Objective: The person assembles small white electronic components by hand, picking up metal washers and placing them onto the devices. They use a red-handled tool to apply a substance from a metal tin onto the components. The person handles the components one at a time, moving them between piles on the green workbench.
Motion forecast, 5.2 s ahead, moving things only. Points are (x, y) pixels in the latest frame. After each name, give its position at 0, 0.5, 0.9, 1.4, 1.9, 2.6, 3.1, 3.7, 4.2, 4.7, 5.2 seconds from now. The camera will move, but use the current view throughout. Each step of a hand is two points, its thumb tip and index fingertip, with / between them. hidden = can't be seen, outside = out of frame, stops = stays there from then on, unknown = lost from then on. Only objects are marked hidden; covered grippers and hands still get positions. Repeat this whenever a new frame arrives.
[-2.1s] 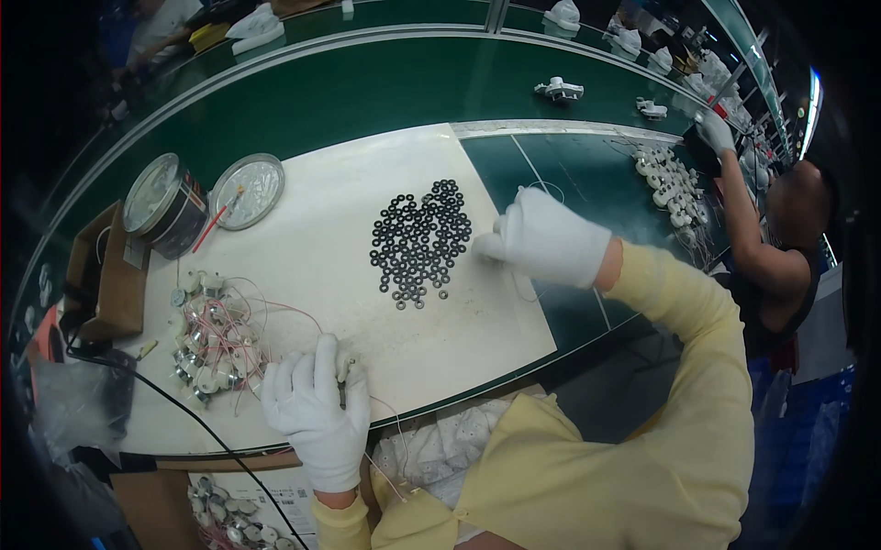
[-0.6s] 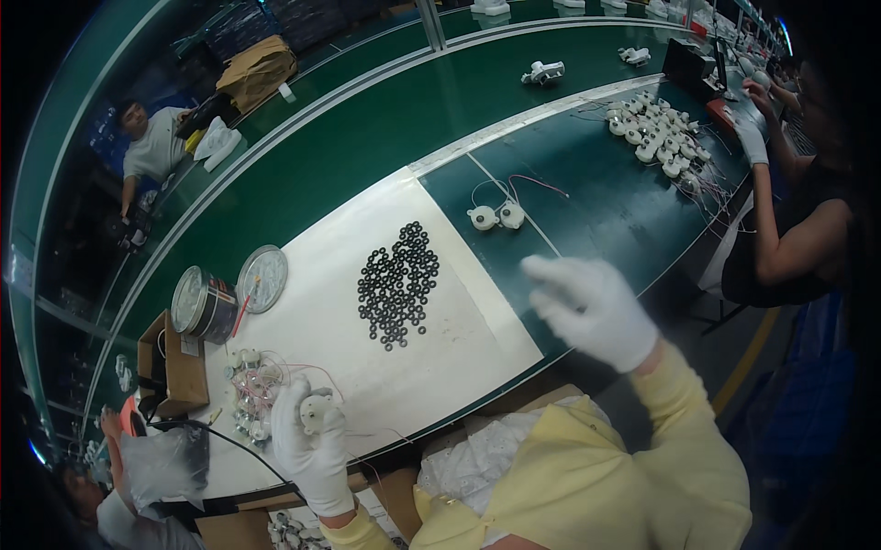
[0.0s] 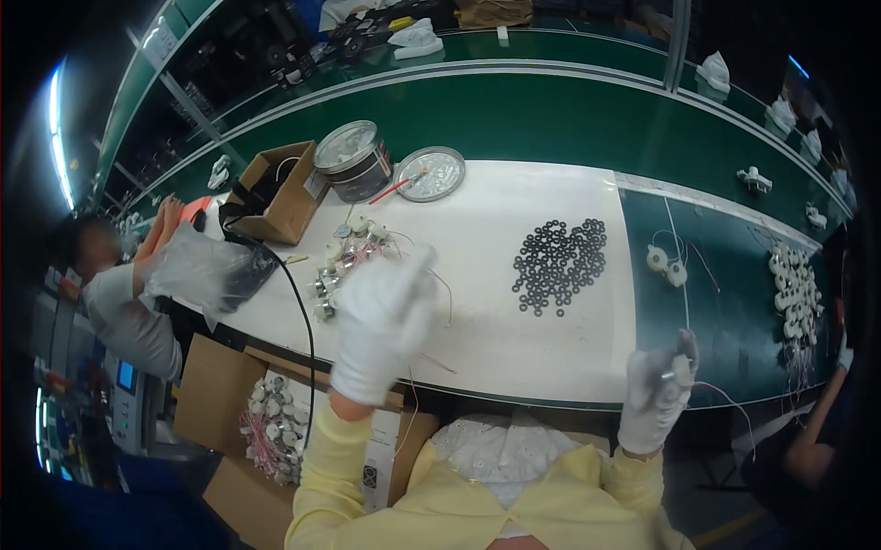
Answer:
white round motor component with wires: (680, 368) (686, 353) (678, 360) (691, 357) (642, 375) (643, 326) (643, 326) (620, 324) (632, 349) (598, 311) (577, 312)
white round motor component with wires: hidden hidden hidden (372, 232) (432, 281) hidden hidden hidden hidden (481, 348) (484, 349)
left hand: (422, 289)/(427, 251) (368, 217)/(362, 212) (388, 226)/(380, 216) (390, 260)/(381, 247) (424, 285)/(427, 268) (468, 312)/(452, 316) (462, 303)/(449, 314) (499, 291)/(472, 307) (504, 314)/(484, 327) (484, 350)/(475, 337) (488, 355)/(476, 337)
right hand: (662, 378)/(673, 320) (688, 350)/(685, 308) (676, 360)/(675, 309) (724, 342)/(678, 308) (639, 384)/(630, 373) (462, 548)/(461, 525) outside (605, 318)/(629, 309) (635, 358)/(634, 337) (599, 319)/(593, 302) (587, 318)/(576, 301)

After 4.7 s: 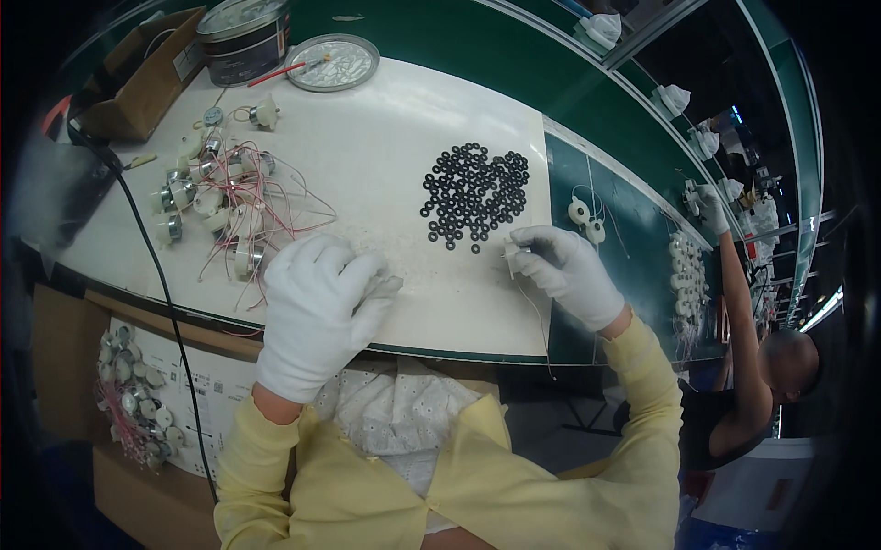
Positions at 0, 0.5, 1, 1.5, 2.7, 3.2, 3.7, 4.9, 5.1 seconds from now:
white round motor component with wires: (518, 254) (495, 252) (507, 268) (540, 254) (609, 245) stops
white round motor component with wires: (380, 285) (383, 286) (381, 285) (374, 284) (349, 277) (335, 284) (340, 302) (596, 298) (615, 308)
left hand: (381, 287)/(375, 270) (387, 293)/(375, 270) (385, 290)/(375, 268) (372, 285)/(374, 263) (354, 286)/(358, 256) (308, 298)/(305, 247) (284, 308)/(307, 263) (216, 231)/(214, 200) (213, 238)/(209, 211)
right hand: (515, 263)/(508, 243) (500, 259)/(492, 238) (523, 277)/(512, 267) (554, 270)/(544, 258) (600, 263)/(603, 245) (370, 366)/(377, 301) (345, 377)/(346, 331) (630, 293)/(599, 261) (640, 296)/(613, 272)

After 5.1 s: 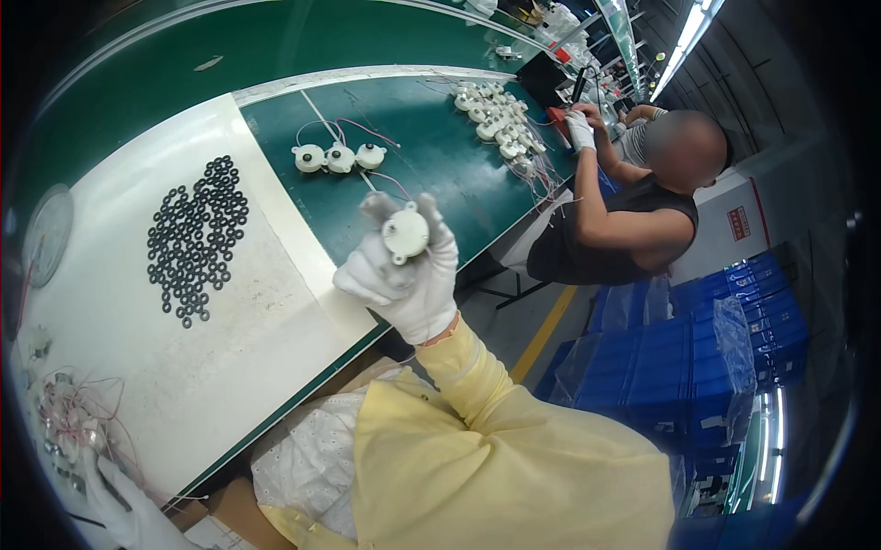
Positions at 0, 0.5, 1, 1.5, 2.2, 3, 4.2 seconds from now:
white round motor component with wires: (405, 232) (402, 232) (356, 242) (308, 218) (273, 221) (301, 289) (383, 176)
white round motor component with wires: hidden (95, 434) (96, 423) (94, 416) (100, 419) (97, 425) hidden
left hand: (101, 463)/(82, 445) (106, 460)/(82, 443) (114, 445)/(94, 434) (125, 436)/(96, 424) (130, 441)/(99, 429) (119, 451)/(93, 430) (89, 420)/(73, 426)
right hand: (430, 194)/(366, 203) (418, 186)/(359, 208) (336, 235)/(319, 219) (288, 205)/(284, 213) (270, 232)/(262, 214) (321, 288)/(315, 272) (354, 235)/(348, 216)

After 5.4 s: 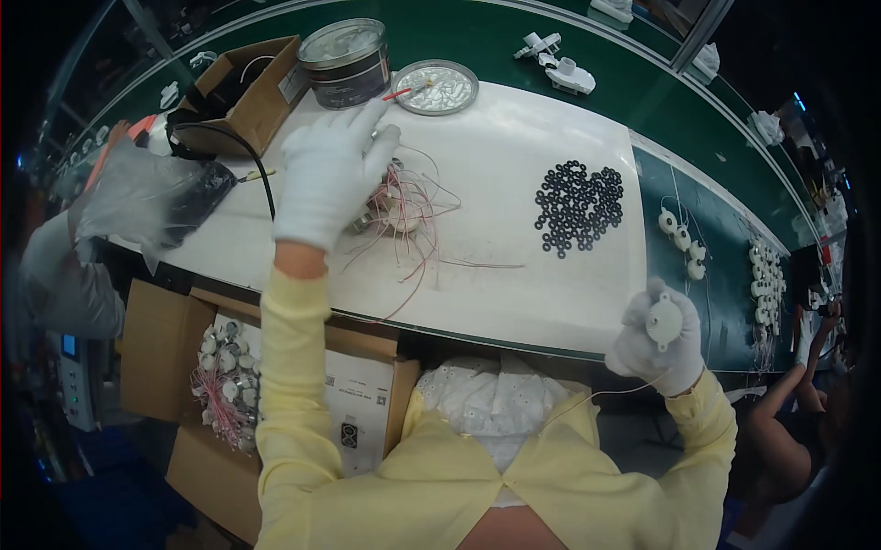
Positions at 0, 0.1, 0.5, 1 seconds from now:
white round motor component with wires: (663, 322) (683, 334) (622, 295) (619, 254)
white round motor component with wires: (387, 137) (387, 137) (479, 237) hidden
left hand: (394, 140)/(383, 115) (395, 135)/(383, 118) (469, 233)/(477, 208) (489, 301)/(493, 264)
right hand: (663, 287)/(648, 299) (675, 297)/(659, 316) (616, 297)/(629, 282) (619, 253)/(614, 236)

